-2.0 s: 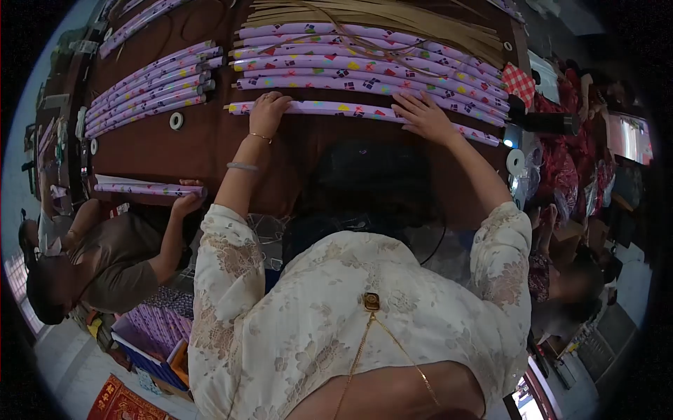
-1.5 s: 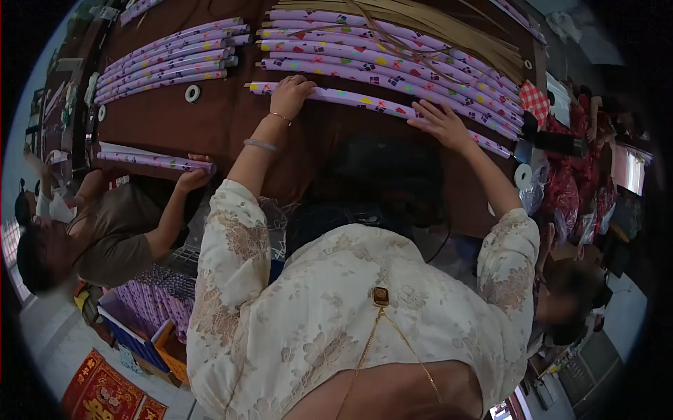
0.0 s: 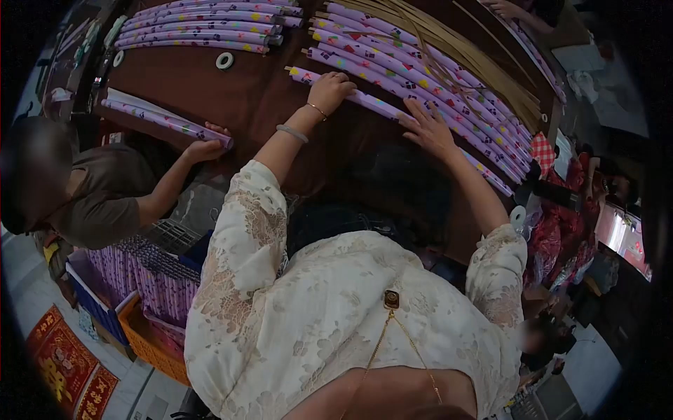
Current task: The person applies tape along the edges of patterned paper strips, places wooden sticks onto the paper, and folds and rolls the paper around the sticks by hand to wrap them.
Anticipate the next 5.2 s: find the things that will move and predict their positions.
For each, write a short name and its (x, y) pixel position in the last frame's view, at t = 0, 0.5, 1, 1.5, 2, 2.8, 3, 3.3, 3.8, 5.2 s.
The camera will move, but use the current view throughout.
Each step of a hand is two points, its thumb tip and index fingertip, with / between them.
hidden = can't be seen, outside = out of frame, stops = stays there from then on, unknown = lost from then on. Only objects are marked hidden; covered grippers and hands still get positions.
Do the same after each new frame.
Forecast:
purple patterned paper-wrapped stick: (406, 120) (403, 120) (400, 117) (401, 116) (399, 116) (400, 116) (401, 117) (408, 125) (419, 108) (417, 111)
left hand: (352, 93)/(353, 87) (353, 92)/(353, 86) (353, 92)/(354, 86) (352, 93)/(353, 88) (382, 127)/(388, 99) unknown
right hand: (408, 133)/(395, 114) (395, 127)/(379, 109) (386, 118)/(368, 103) (393, 124)/(378, 107) (402, 126)/(399, 101) (404, 127)/(402, 101) (403, 127)/(402, 101) (412, 137)/(413, 109) (446, 131)/(449, 116) (464, 175)/(466, 166)

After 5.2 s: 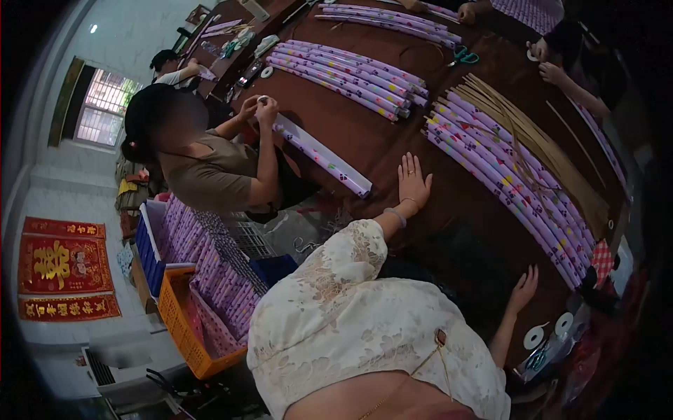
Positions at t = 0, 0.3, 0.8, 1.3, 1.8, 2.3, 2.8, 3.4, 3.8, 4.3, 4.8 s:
right hand: (527, 270)/(531, 262) (525, 273)/(530, 265) (525, 273)/(530, 266) (525, 273)/(529, 266) (517, 226)/(526, 212) (565, 280)/(577, 274) (544, 250)/(557, 239) (534, 319)/(543, 314) (530, 333)/(536, 342) (529, 297)/(543, 297) (454, 256)/(460, 227)

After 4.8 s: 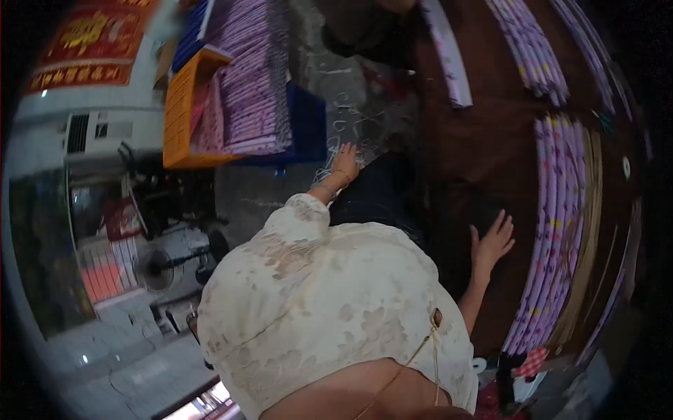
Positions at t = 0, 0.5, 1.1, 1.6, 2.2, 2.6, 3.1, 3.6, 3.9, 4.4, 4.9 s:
left hand: (356, 166)/(355, 146) (402, 124)/(411, 120) (548, 175)/(559, 156) (533, 124)/(535, 100) (409, 165)/(424, 158) (381, 176)/(386, 168) (372, 171)/(376, 166) (355, 185)/(354, 183) (364, 178)/(361, 176) stops
right hand: (478, 225)/(503, 210) (547, 203)/(559, 198) (550, 204)/(558, 198) (549, 205)/(558, 199) (481, 202)/(490, 188) (467, 205)/(470, 196) (469, 203)/(471, 194) (492, 185)/(497, 180) (539, 157)/(549, 154) (545, 146)/(548, 145) (545, 145)/(549, 144)

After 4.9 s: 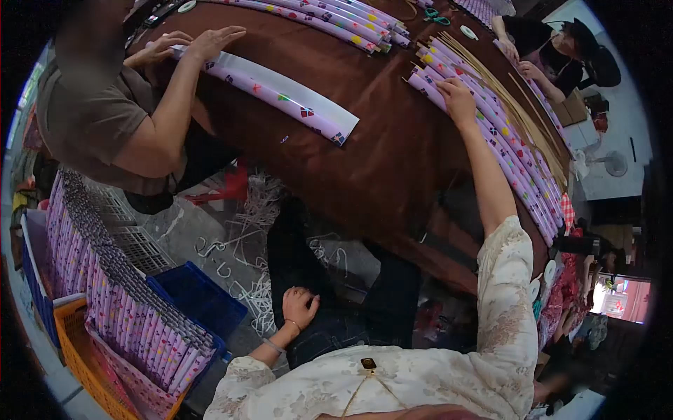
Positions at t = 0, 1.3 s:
left hand: (318, 299)/(313, 299) (326, 250)/(347, 241)
right hand: (438, 87)/(439, 82) (551, 322)/(553, 308)

